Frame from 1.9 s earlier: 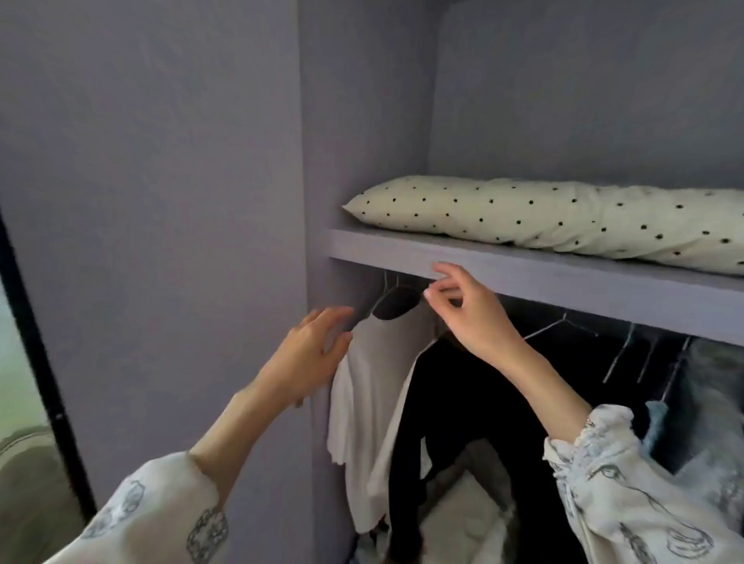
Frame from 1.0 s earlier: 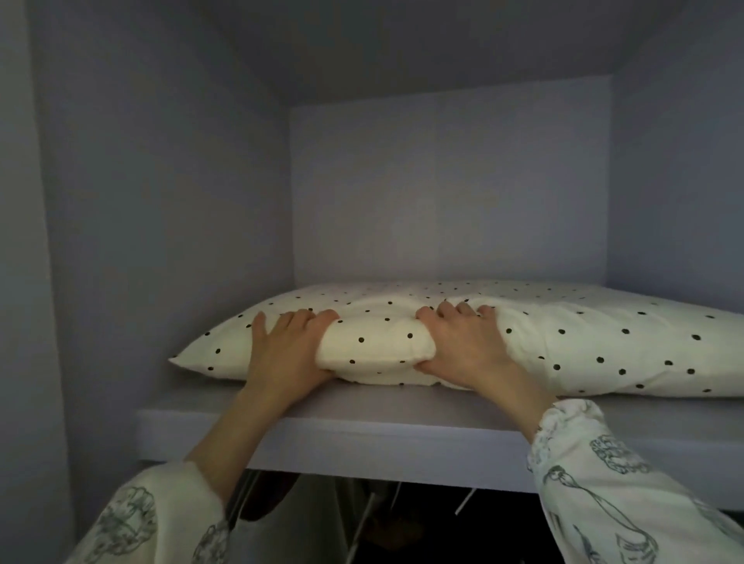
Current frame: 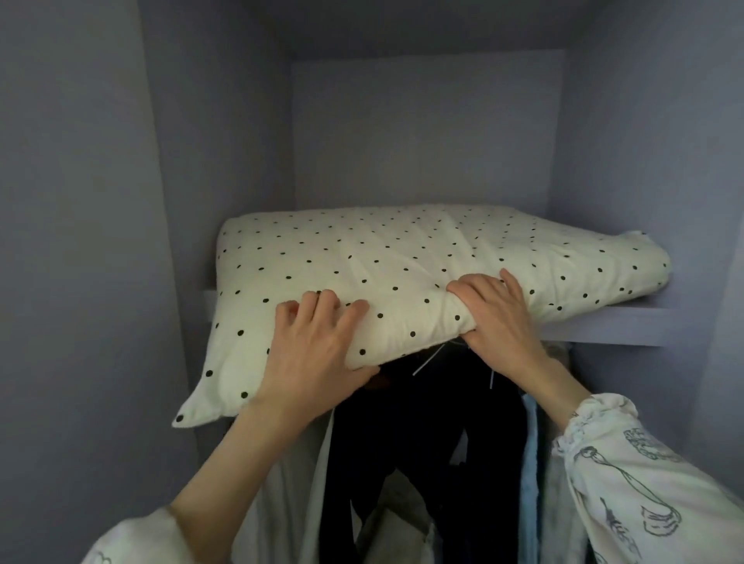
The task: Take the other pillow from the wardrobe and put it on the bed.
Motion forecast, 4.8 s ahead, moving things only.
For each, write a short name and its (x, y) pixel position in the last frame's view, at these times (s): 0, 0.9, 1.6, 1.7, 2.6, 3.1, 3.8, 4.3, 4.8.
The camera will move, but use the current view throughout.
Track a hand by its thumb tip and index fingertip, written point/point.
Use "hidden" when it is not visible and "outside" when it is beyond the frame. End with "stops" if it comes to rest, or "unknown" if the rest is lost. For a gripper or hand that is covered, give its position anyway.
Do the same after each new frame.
cream polka-dot pillow: (413, 273) (400, 284) (408, 284) (407, 285) (425, 297) (428, 346) (421, 344) (421, 359) outside
left hand: (369, 367)/(353, 314) (378, 353)/(364, 313) (385, 256)/(378, 226) (382, 269)/(374, 239) (379, 245)/(348, 185) (395, 287)/(366, 235) (358, 295)/(324, 245) (352, 309)/(309, 255) outside/(216, 476)
right hand: (459, 331)/(449, 293) (420, 283)/(425, 259) (423, 338)/(429, 320) (425, 343)/(433, 327) (425, 320)/(436, 283) (433, 343)/(421, 296) (495, 346)/(560, 298) (494, 346)/(564, 296) (535, 559)/(588, 444)

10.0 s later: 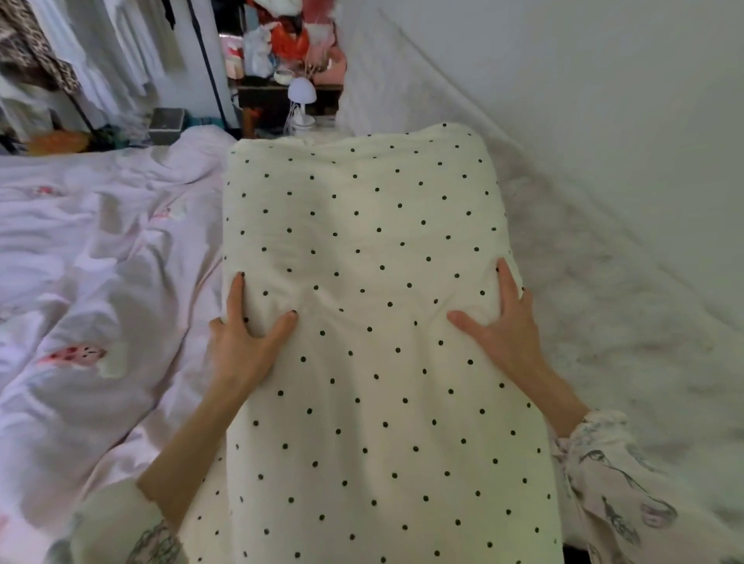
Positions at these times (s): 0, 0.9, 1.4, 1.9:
cream polka-dot pillow: (378, 343) (379, 308) (379, 314) (381, 317)
left hand: (294, 312)/(236, 271) (329, 286)/(297, 278) (340, 325)/(307, 316) (349, 383)/(305, 381)
right hand: (448, 308)/(503, 256) (407, 276)/(426, 256) (432, 318)/(448, 304) (450, 346)/(471, 339)

